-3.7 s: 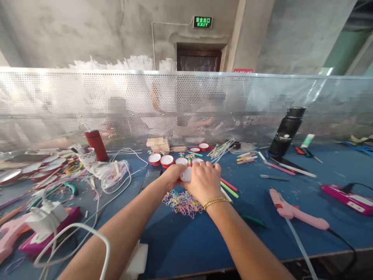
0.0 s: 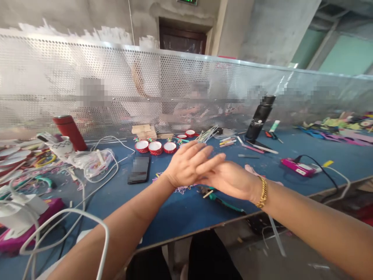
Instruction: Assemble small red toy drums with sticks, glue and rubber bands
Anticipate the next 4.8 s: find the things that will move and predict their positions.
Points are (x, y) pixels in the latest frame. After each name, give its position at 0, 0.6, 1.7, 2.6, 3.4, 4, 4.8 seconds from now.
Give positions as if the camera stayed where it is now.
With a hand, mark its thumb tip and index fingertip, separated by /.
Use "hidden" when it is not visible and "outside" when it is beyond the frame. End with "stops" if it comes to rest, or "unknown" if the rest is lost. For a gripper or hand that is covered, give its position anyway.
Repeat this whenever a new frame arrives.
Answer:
short wooden stick: (208, 194) (208, 194) (206, 182) (174, 165) stops
left hand: (213, 175)/(215, 164) (194, 180)/(200, 171) (203, 184)/(201, 183) (172, 164)/(174, 164) (172, 170)/(178, 170) (173, 139)/(179, 144) (172, 136)/(180, 136)

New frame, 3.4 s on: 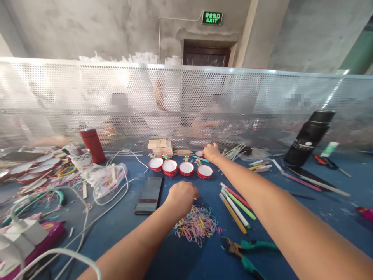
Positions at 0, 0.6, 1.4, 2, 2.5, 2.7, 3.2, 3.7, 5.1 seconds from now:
small red toy drum: (186, 169) (193, 172) (194, 169) (185, 166) (186, 166) (183, 165) (180, 165) (183, 167) (191, 183)
green-handled cutting pliers: (246, 252) (246, 252) (249, 255) (247, 180) (248, 186) stops
left hand: (190, 199)/(196, 200) (193, 163)/(201, 168) (193, 160)/(203, 161) (182, 152)/(191, 156) (189, 161)/(188, 160) (183, 158)/(182, 157) (176, 160)/(176, 156) (180, 167)/(182, 165) (198, 178)/(196, 180)
right hand: (202, 155)/(203, 155) (219, 160)/(217, 160) (256, 279)/(260, 245) (247, 186)/(257, 180) (216, 172)/(217, 170) (186, 190)/(182, 188) (174, 202)/(172, 207) (192, 185)/(189, 182) (196, 176)/(198, 178)

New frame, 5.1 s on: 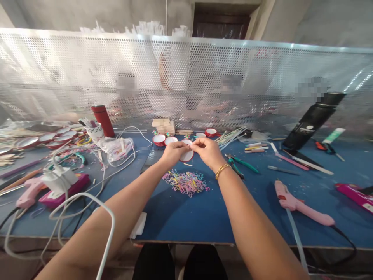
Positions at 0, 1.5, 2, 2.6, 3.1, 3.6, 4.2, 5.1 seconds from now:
small red toy drum: (186, 154) (187, 149) (185, 148) (188, 156) (188, 150) (190, 152) (191, 151) (190, 147)
thin pink rubber band: (190, 145) (192, 155) (192, 151) (193, 147) (195, 146) (197, 145) (197, 145) (211, 145)
left hand: (192, 148)/(190, 151) (190, 144)/(188, 142) (188, 146)/(189, 142) (194, 148)/(194, 150) (192, 144)/(193, 148) (195, 146)/(196, 148) (193, 146)/(195, 148) (195, 148)/(196, 142)
right hand: (190, 147)/(192, 149) (185, 163)/(190, 141) (187, 159)/(193, 139) (195, 150)/(190, 146) (206, 143)/(206, 135) (199, 144)/(197, 145) (201, 143)/(200, 146) (203, 149)/(202, 131)

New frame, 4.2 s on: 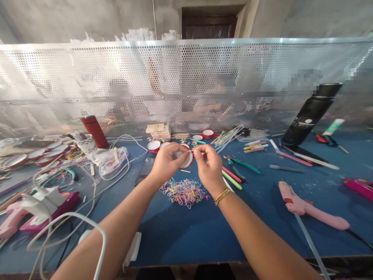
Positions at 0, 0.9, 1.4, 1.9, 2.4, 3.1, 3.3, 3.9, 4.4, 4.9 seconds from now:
thin pink rubber band: (192, 152) (205, 152) (188, 162) (187, 169) hidden hidden hidden hidden hidden hidden
left hand: (188, 153)/(189, 155) (189, 156)/(189, 149) (186, 154)/(185, 146) (190, 159)/(187, 147) (189, 155)/(185, 145) (188, 152)/(184, 144) (186, 153)/(182, 144) (187, 153)/(183, 146) (187, 153)/(183, 145) (189, 155)/(184, 148)
right hand: (195, 150)/(194, 153) (197, 157)/(194, 137) (181, 175)/(187, 145) (182, 175)/(187, 151) (181, 171)/(187, 151) (188, 159)/(189, 153) (186, 163)/(185, 152) (183, 172)/(183, 148) (183, 173)/(184, 146) (183, 167)/(187, 152)

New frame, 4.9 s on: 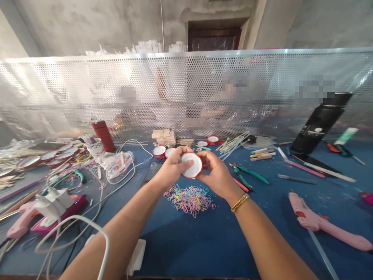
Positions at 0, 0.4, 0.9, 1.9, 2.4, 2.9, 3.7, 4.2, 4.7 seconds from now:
small red toy drum: (191, 165) (192, 165) (190, 166) (185, 159) (186, 160) (185, 160) (191, 160) stops
thin pink rubber band: hidden hidden hidden hidden hidden (195, 182) (195, 170) stops
left hand: (196, 161)/(191, 154) (197, 161)/(192, 155) (194, 159)/(193, 153) (185, 157)/(183, 150) (183, 159)/(189, 160) (182, 158)/(188, 159) (194, 168)/(194, 168) stops
right hand: (190, 173)/(193, 158) (193, 169)/(195, 161) (199, 158)/(199, 163) (198, 181)/(196, 182) (197, 181)/(197, 185) (196, 178)/(196, 182) (196, 168)/(198, 172) (196, 169)/(197, 170) (196, 169)/(196, 168)

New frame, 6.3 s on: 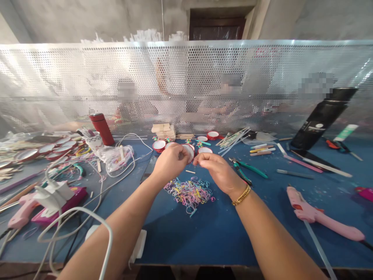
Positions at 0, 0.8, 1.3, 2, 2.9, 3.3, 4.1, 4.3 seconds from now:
small red toy drum: (187, 153) (190, 150) (187, 153) (194, 161) (193, 158) (195, 162) (191, 159) (190, 160)
left hand: (187, 158)/(187, 160) (194, 156)/(193, 153) (187, 155)/(189, 143) (195, 161)/(195, 150) (196, 148)/(191, 150) (194, 150)/(194, 152) (190, 148)/(191, 149) (190, 148)/(190, 150)
right hand: (200, 162)/(199, 166) (189, 175)/(189, 164) (189, 171)/(199, 144) (189, 176)/(196, 149) (189, 168)/(194, 155) (197, 157)/(200, 155) (199, 153)/(198, 157) (198, 153)/(199, 158)

